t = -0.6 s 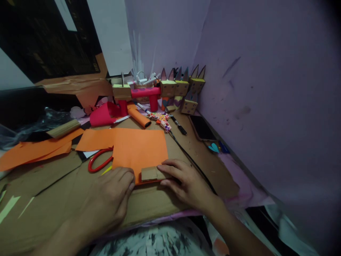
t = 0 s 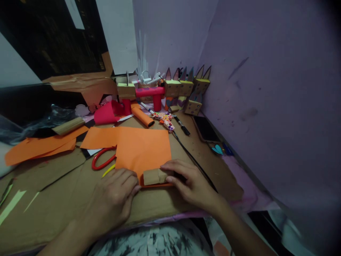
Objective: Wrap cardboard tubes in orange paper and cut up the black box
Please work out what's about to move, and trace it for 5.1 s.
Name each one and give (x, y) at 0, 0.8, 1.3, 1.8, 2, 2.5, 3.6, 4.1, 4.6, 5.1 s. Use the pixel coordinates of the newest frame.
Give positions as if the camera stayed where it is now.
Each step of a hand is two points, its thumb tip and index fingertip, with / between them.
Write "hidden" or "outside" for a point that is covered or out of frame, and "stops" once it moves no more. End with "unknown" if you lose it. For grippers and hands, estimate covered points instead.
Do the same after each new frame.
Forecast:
large notched orange paper sheet: (143, 151) (143, 152) (143, 151) (148, 147) (149, 146) (149, 147) (144, 150) stops
left hand: (135, 184)/(138, 188) (136, 183)/(137, 187) (150, 185)/(155, 168) (148, 184)/(157, 167) (146, 184)/(156, 167) (154, 185)/(162, 167) (146, 185)/(153, 172) (144, 186)/(142, 192) (145, 185)/(142, 192) (146, 183)/(148, 176)
right hand: (168, 177)/(160, 170) (165, 183)/(160, 173) (165, 184)/(161, 173) (180, 165)/(168, 150) (181, 167)/(167, 152) (178, 165)/(167, 153) (165, 188)/(161, 172) (170, 179)/(161, 171) (171, 177)/(163, 173) (165, 186)/(164, 174)

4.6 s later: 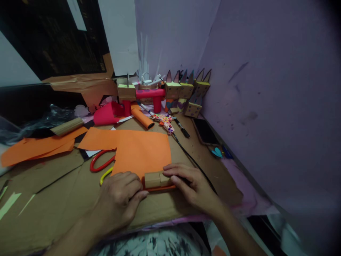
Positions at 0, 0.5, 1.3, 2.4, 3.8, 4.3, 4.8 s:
large notched orange paper sheet: (142, 154) (143, 153) (150, 152) (150, 151) (146, 152) stops
left hand: (144, 188)/(141, 195) (145, 186)/(148, 179) (159, 185)/(160, 176) (155, 186)/(158, 176) (150, 186)/(161, 175) (149, 186)/(161, 176) (148, 190)/(159, 176)
right hand: (170, 180)/(163, 176) (165, 189)/(164, 177) (173, 191)/(177, 186) (174, 189)/(179, 194) (178, 188)/(180, 190) (170, 190)/(174, 174) (170, 188)/(175, 175)

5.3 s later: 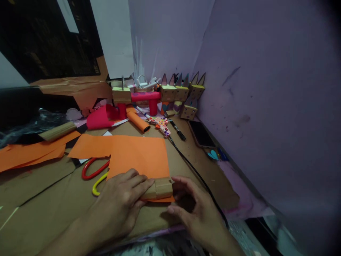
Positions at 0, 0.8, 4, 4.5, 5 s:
right hand: (171, 205)/(173, 181) (185, 132)/(185, 132) unknown

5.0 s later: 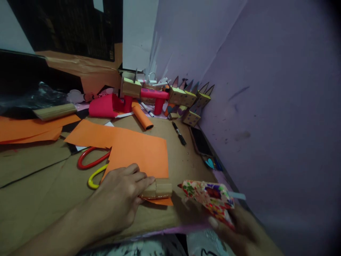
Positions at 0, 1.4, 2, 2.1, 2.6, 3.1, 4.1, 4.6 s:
large notched orange paper sheet: (137, 153) (142, 154) stops
left hand: (140, 195)/(155, 183) (138, 194)/(156, 182) (146, 198)/(156, 183) (147, 197)/(157, 183) (127, 197)/(137, 191) (133, 192)/(136, 197) (130, 194)/(131, 199) (146, 200)/(159, 187)

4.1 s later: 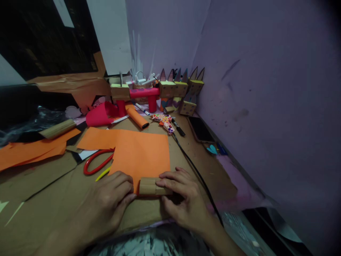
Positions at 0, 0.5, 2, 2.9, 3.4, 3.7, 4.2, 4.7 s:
brown cardboard tube: (156, 187) (157, 188) (164, 188) (164, 189) (157, 194) stops
left hand: (131, 191)/(133, 196) (147, 195)/(157, 181) (154, 189)/(164, 181) (156, 191)/(168, 181) (144, 163)/(150, 154) (149, 173)/(154, 161) stops
right hand: (167, 196)/(156, 185) (168, 204)/(159, 179) (165, 158)/(159, 159) (164, 158)/(157, 157) (158, 196)/(153, 184) (154, 199)/(148, 186) (155, 197)/(148, 191) (157, 195)/(150, 196)

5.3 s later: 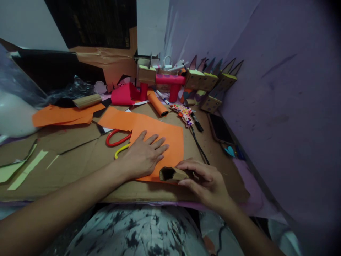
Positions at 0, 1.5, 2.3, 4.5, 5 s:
left hand: (163, 156)/(168, 147) (165, 180)/(167, 168) (168, 175)/(173, 168) unknown
right hand: (179, 181)/(177, 171) (182, 165)/(172, 156) (176, 155)/(170, 151) (182, 157)/(171, 150) (182, 157)/(170, 149)

